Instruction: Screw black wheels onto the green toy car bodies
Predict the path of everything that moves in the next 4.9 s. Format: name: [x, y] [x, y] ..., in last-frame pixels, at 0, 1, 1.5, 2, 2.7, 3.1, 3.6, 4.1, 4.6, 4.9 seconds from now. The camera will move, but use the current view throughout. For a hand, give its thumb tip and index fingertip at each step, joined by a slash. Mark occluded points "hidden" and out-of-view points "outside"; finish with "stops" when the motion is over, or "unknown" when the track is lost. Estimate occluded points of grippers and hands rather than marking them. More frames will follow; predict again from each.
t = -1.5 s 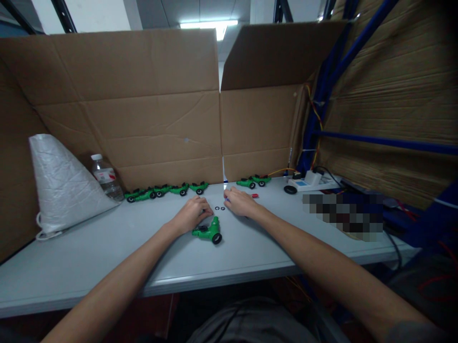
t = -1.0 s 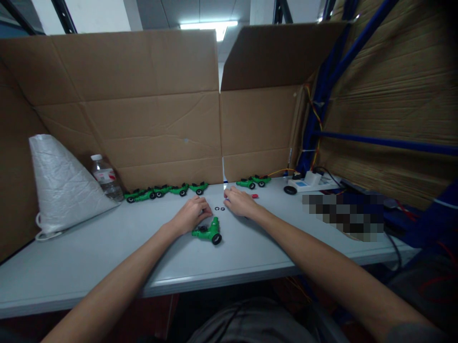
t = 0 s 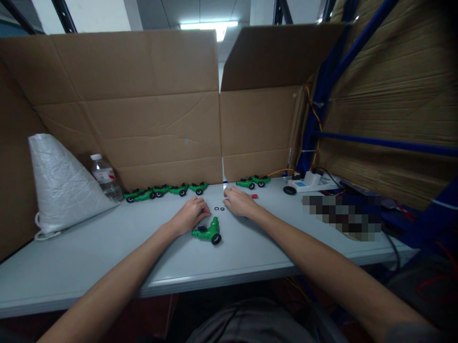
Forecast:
left hand: [211, 214]/[208, 216] [208, 215]/[205, 217] [208, 215]/[205, 219] [208, 214]/[205, 218] [206, 215]/[203, 216] [207, 214]/[201, 215] [207, 214]/[203, 216] [208, 200]/[204, 210] stops
right hand: [225, 200]/[226, 197] [225, 200]/[226, 197] [225, 200]/[225, 197] [225, 200]/[226, 197] [225, 200]/[226, 197] [224, 200]/[225, 197] [224, 201]/[225, 198] [215, 196]/[215, 198] [211, 201]/[211, 202] [211, 200]/[211, 202]

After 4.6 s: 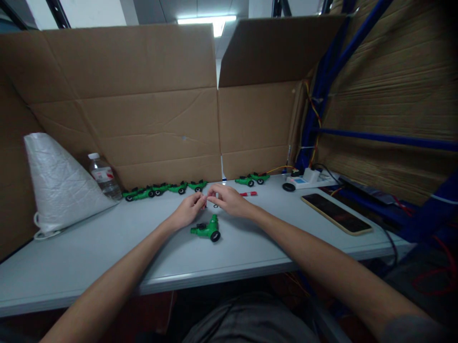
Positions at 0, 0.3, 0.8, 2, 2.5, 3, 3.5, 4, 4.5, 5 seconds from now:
green toy car body: [208, 230] [208, 230] [208, 230] [211, 229] [211, 223] [211, 221] [206, 222] [203, 221] [206, 206] [205, 208]
left hand: [208, 197]/[204, 207] [207, 198]/[205, 207] [201, 193]/[201, 201] [220, 227]/[209, 225] [216, 219]/[216, 217] [213, 213]/[204, 209] [212, 212]/[208, 208] [213, 216]/[210, 213] [210, 201]/[203, 199] [212, 203]/[206, 200]
right hand: [210, 199]/[209, 200] [209, 198]/[209, 200] [215, 201]/[215, 202] [221, 194]/[222, 194] [225, 196]/[227, 195] [225, 200]/[226, 195] [225, 200]/[227, 195] [226, 200]/[227, 197] [225, 189]/[226, 184] [224, 188]/[225, 184]

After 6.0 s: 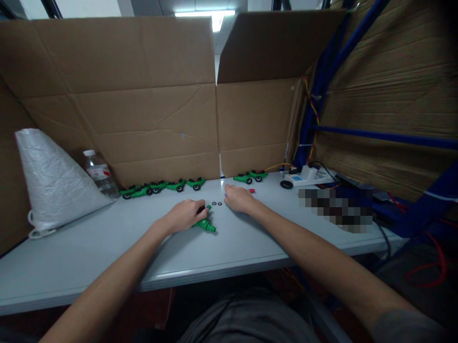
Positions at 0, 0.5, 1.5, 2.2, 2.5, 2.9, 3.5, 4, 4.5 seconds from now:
green toy car body: [205, 222] [204, 218] [202, 202] [209, 185] [208, 186] [201, 188] [200, 190] [205, 190] [206, 189]
small black plastic part: hidden hidden [192, 195] [192, 202] [192, 202] stops
left hand: [208, 210]/[202, 215] [208, 208]/[201, 215] [200, 192]/[194, 203] [195, 204]/[194, 204] [197, 202]/[195, 192] [199, 191]/[194, 173] [201, 188]/[196, 183] [202, 186]/[199, 188] [204, 189]/[201, 192]
right hand: [227, 198]/[226, 192] [227, 198]/[227, 192] [204, 206]/[206, 204] [210, 190]/[215, 188] [209, 191]/[214, 189] [207, 196]/[204, 189] [208, 190]/[207, 181] [208, 186]/[212, 187] [211, 184]/[213, 184]

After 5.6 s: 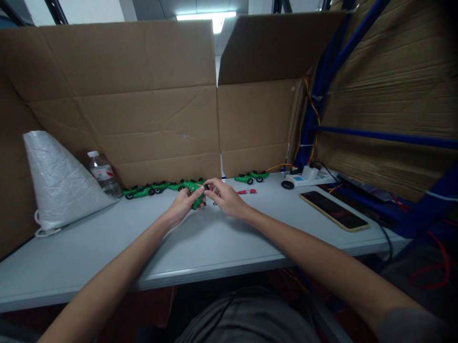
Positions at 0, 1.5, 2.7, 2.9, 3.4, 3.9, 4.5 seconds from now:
red screwdriver: [245, 192] [231, 198] [214, 198] [210, 192] [209, 188] [207, 187] [206, 193]
left hand: [205, 188]/[205, 195] [200, 182]/[197, 185] [201, 185]/[201, 194] [197, 180]/[199, 191] [198, 181]/[199, 191] [197, 181]/[198, 191] [200, 185]/[195, 198]
right hand: [207, 191]/[205, 186] [233, 187]/[231, 182] [205, 197]/[213, 202] [208, 192]/[212, 196] [209, 190]/[211, 192] [208, 191]/[209, 192] [205, 196]/[207, 200]

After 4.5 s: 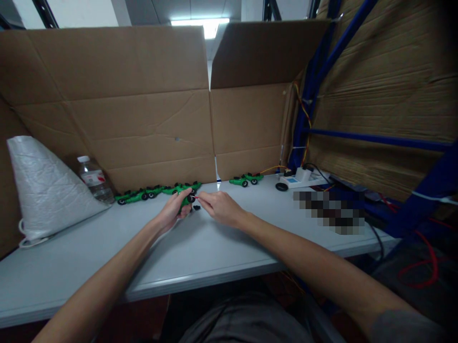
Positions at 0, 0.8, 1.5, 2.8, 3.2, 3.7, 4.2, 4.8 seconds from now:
red screwdriver: [199, 198] [200, 205] [201, 210] [202, 210] [203, 208] [209, 197] [219, 197] [218, 198]
left hand: [194, 189]/[189, 203] [200, 197]/[192, 200] [203, 206]/[194, 209] [199, 196]/[192, 205] [197, 193]/[191, 203] [188, 187]/[184, 197] [189, 188]/[184, 198] [192, 190]/[186, 200]
right hand: [200, 201]/[201, 204] [199, 209]/[202, 204] [199, 216]/[206, 212] [200, 215]/[208, 215] [199, 212]/[207, 211] [207, 197]/[214, 199] [218, 197]/[226, 201] [215, 200]/[224, 202]

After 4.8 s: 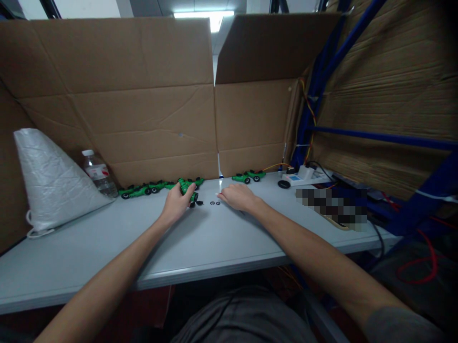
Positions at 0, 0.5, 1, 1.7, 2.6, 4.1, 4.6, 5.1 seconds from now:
red screwdriver: [220, 193] [223, 190] [212, 187] [209, 190] [209, 192] [209, 190] stops
left hand: [195, 185]/[188, 195] [195, 185]/[188, 194] [200, 186]/[197, 195] [201, 186]/[201, 200] [202, 186]/[202, 196] [201, 185]/[199, 195] stops
right hand: [218, 195]/[226, 197] [222, 193]/[227, 193] [207, 191]/[211, 192] [202, 194]/[205, 196] [202, 197]/[205, 195] [203, 194]/[204, 194] [203, 193]/[203, 190] [203, 192]/[204, 189]

